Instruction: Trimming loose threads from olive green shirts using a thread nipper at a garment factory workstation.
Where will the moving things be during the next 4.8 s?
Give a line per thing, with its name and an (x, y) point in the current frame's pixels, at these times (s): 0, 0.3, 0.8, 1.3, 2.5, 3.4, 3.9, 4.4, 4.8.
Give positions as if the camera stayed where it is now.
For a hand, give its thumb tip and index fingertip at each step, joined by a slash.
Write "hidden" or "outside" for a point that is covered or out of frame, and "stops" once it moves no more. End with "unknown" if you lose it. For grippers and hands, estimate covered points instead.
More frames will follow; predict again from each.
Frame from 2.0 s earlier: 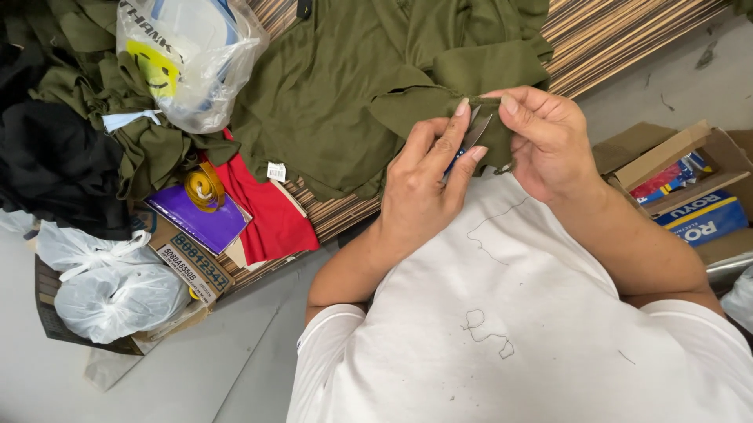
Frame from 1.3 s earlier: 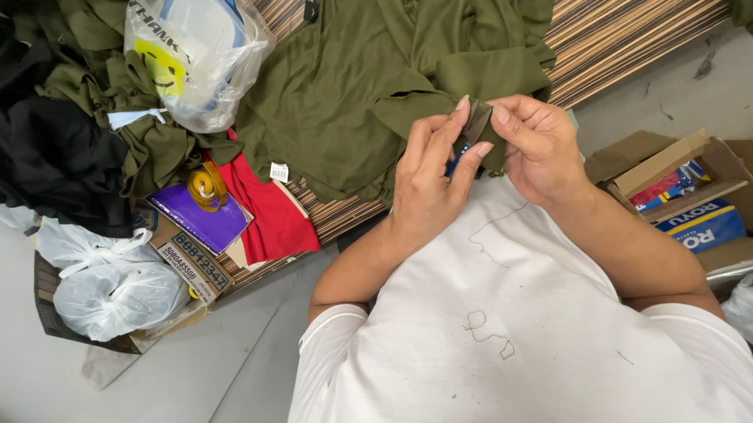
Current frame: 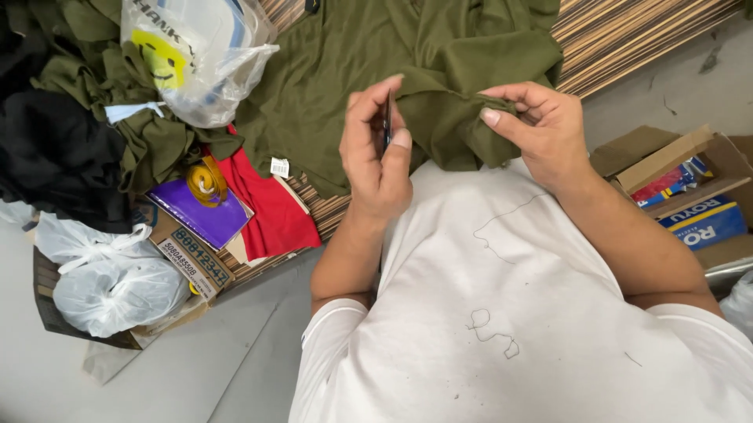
blue-handled thread nipper: (387, 125) (458, 137) (434, 142) (429, 136) (395, 105) (457, 108) (481, 111) (410, 98) (358, 127)
left hand: (405, 128)/(398, 84) (476, 131)/(464, 119) (460, 121)/(464, 131) (457, 127)/(463, 139) (416, 102)/(409, 111) (476, 115)/(480, 96) (486, 114)/(488, 80) (431, 83)/(431, 50) (386, 123)/(368, 117)
right hand: (483, 115)/(486, 93) (475, 120)/(478, 96) (487, 138)/(484, 124) (461, 148)/(471, 135) (622, 17)/(607, 31) (591, 22)/(585, 49) (572, 12)/(558, 30) (649, 36)/(646, 42) (620, 111)/(629, 110)

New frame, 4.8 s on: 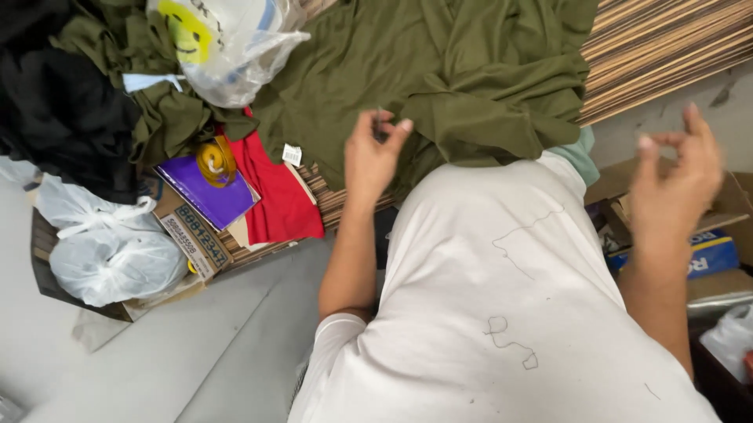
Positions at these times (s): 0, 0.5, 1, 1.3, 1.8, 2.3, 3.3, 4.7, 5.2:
blue-handled thread nipper: (379, 126) (316, 107) (399, 27) (402, 51) (442, 96) (471, 128) (492, 170) hidden (525, 159)
olive green shirt: (424, 76) (419, 90) (449, 88) (450, 74) (431, 78) (423, 81) (452, 99) (445, 96) (436, 97)
left hand: (407, 126)/(389, 117) (333, 101)/(331, 89) outside (437, 50)/(422, 56) (517, 188)/(532, 180) (492, 128)/(489, 116) (512, 161)/(538, 147) (399, 96)/(406, 77) (529, 172)/(527, 122)
right hand: (642, 141)/(650, 141) (506, 67)/(528, 58) (602, 81)/(606, 73) (620, 94)/(627, 78) (567, 42)/(532, 45) (536, 86)/(525, 77) (655, 57)/(662, 44) (564, 107)/(564, 105) (559, 117)/(534, 115)

